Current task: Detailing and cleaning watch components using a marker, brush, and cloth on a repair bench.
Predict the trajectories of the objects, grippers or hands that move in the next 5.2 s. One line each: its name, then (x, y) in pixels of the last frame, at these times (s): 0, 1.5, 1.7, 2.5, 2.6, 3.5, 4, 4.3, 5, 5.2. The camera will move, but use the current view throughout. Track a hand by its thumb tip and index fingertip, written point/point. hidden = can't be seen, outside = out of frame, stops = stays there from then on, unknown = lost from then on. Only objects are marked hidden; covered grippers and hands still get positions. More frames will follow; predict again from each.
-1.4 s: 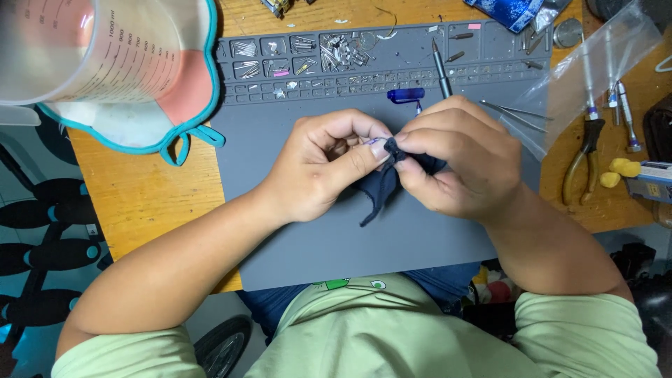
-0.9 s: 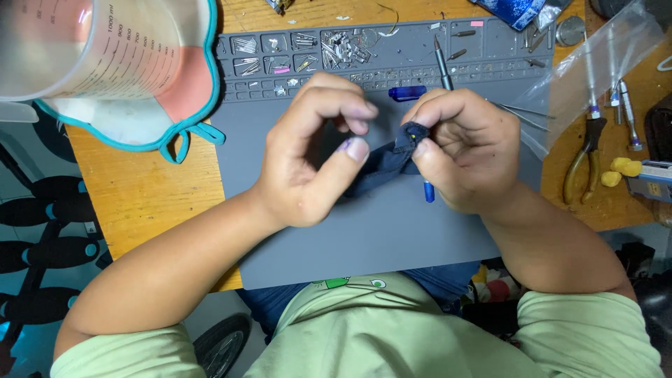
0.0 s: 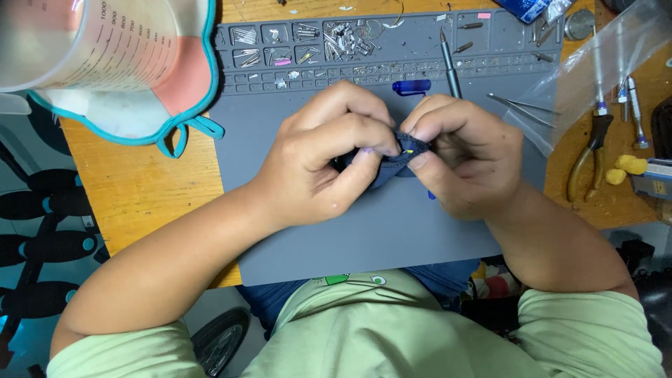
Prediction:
dark navy cloth: (397, 158) (383, 154) (367, 170) (607, 82) (580, 103) stops
small yellow watch part on a stem: (408, 152) (394, 141) (379, 122) (371, 95) (369, 99) (372, 100) (387, 120) (387, 124) (378, 114) (367, 103)
blue and silver marker pen: (432, 195) (432, 195) (432, 195) (432, 195) (432, 195) (474, 95) (430, 106) (426, 108) (454, 125) (464, 130)
left hand: (376, 140)/(393, 147) (383, 138)/(386, 141) (369, 117)/(374, 125) (363, 93)/(360, 102) (361, 97)/(360, 105) (364, 99)/(364, 99) (377, 119)/(375, 120) (379, 127)/(376, 126) (366, 118)/(365, 119) (356, 103)/(355, 107)
right hand: (416, 151)/(419, 138) (402, 137)/(405, 140) (390, 158)/(393, 159) (556, 122)/(575, 92) (467, 163)/(479, 125) (465, 103)/(449, 87) (386, 137)/(417, 134) (392, 132)/(417, 135) (431, 139)/(439, 123) (466, 142)/(451, 121)

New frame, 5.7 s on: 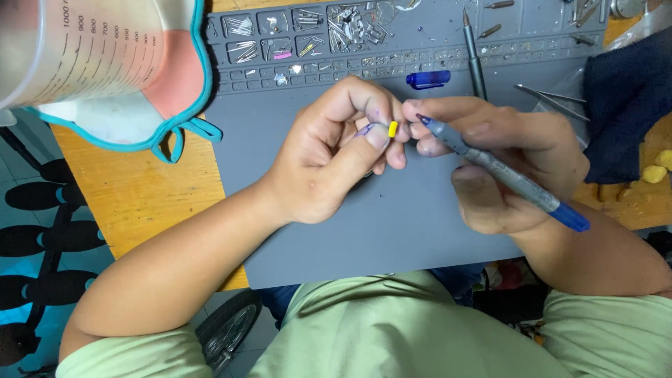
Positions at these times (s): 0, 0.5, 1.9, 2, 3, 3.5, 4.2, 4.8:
small yellow watch part on a stem: (393, 129) (401, 140) (402, 139) (402, 141) (403, 144) (402, 143) (407, 146) (407, 148)
blue and silver marker pen: (502, 172) (528, 182) (523, 189) (524, 191) (526, 194) (526, 190) (542, 183) (529, 194)
left hand: (382, 129)/(384, 132) (390, 140)/(389, 141) (393, 140)/(392, 143) (393, 140)/(393, 145) (393, 141)/(394, 146) (391, 141)/(392, 145) (393, 146)/(391, 147) (395, 150)/(389, 152)
right hand: (466, 171)/(472, 136) (465, 170)/(458, 142) (460, 178)/(454, 152) (461, 180)/(454, 154) (466, 183)/(459, 158) (464, 179)/(458, 154) (489, 183)/(472, 151) (468, 181)/(462, 159)

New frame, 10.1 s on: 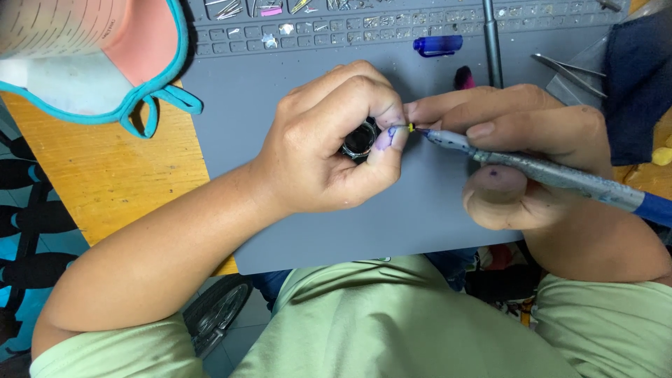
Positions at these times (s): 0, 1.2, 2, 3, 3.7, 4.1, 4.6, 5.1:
blue and silver marker pen: (554, 174) (556, 173) (560, 167) (557, 165) (555, 169) (564, 167) (564, 149) (556, 176)
right hand: (487, 166)/(480, 133) (486, 166)/(478, 139) (490, 165)/(482, 130) (484, 162)/(488, 127) (486, 171)/(481, 136) (516, 167)/(510, 128) (513, 149)/(501, 112) (487, 164)/(483, 132)

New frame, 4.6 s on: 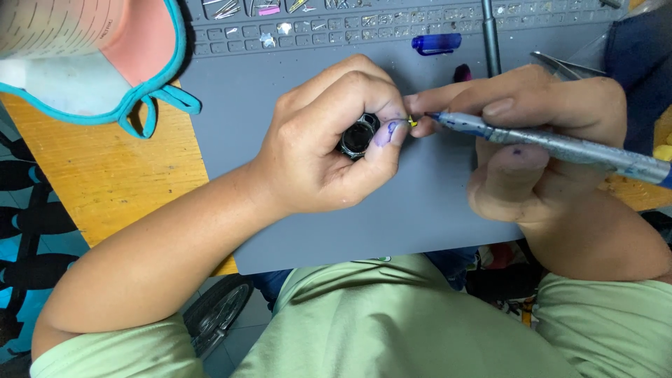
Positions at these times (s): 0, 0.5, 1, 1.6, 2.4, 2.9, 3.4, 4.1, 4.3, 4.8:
small yellow watch part on a stem: (412, 122) (413, 120) (412, 119) (411, 119) (404, 102) (368, 53) (379, 71) (330, 29) (336, 40) (375, 91)
blue and silver marker pen: (563, 146) (555, 174) (553, 172) (552, 171) (598, 139) (453, 68) (452, 158) (460, 210) (448, 206) (440, 212)
blue marker cap: (436, 43) (436, 43) (436, 43) (436, 43) (436, 43) (427, 50) (393, 138) (350, 136) (357, 145) (363, 179)
left hand: (396, 118)/(396, 120) (396, 116)/(395, 119) (395, 116)/(395, 118) (397, 115)/(392, 119) (386, 97)/(382, 105) (359, 54)/(356, 61) (364, 76)/(360, 82) (318, 36)/(319, 50) (326, 46)/(325, 60) (363, 98)/(356, 108)
right hand: (512, 146)/(499, 109) (486, 162)/(482, 129) (488, 165)/(484, 127) (486, 165)/(487, 127) (554, 136)/(545, 96) (440, 54)/(436, 47) (382, 157)/(424, 140) (415, 206)/(419, 172) (405, 200)/(407, 167) (382, 199)/(390, 190)

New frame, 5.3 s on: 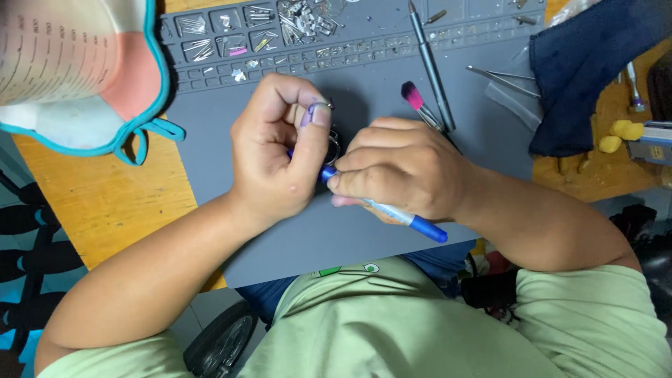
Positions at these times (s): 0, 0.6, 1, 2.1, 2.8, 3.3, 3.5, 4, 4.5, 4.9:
small yellow watch part on a stem: (331, 105) (293, 53) (310, 75) (318, 81) (341, 101) (352, 119) (353, 120) (359, 125) (354, 122) (351, 122)
blue and silver marker pen: (386, 208) (516, 102) (481, 120) hidden (444, 62) (444, 62) (444, 62) (444, 62) (444, 62) hidden
blue marker cap: (326, 172) (494, 19) (487, 69) hidden (439, 54) stops
pink-bristled brush with black handle: (428, 117) (428, 117) (428, 117) (405, 97) (418, 137) (461, 116) (443, 149) (442, 137) (433, 161) (451, 154)
left hand: (319, 106)/(315, 113) (280, 55)/(282, 60) (300, 78)/(299, 84) (311, 80)/(310, 87) (340, 103)/(334, 109) (342, 117)/(341, 122) (342, 118)/(342, 122) (348, 123)/(349, 125) (340, 121)/(342, 128) (338, 122)/(337, 129)
right hand: (328, 193)/(334, 179) (503, 85)/(483, 60) (504, 112)/(472, 98) (386, 109)/(393, 82) (382, 131)/(385, 114) (398, 118)/(417, 91) (379, 139)/(389, 127) (381, 121)/(388, 114) (373, 142)/(379, 138) (387, 137)/(389, 127)

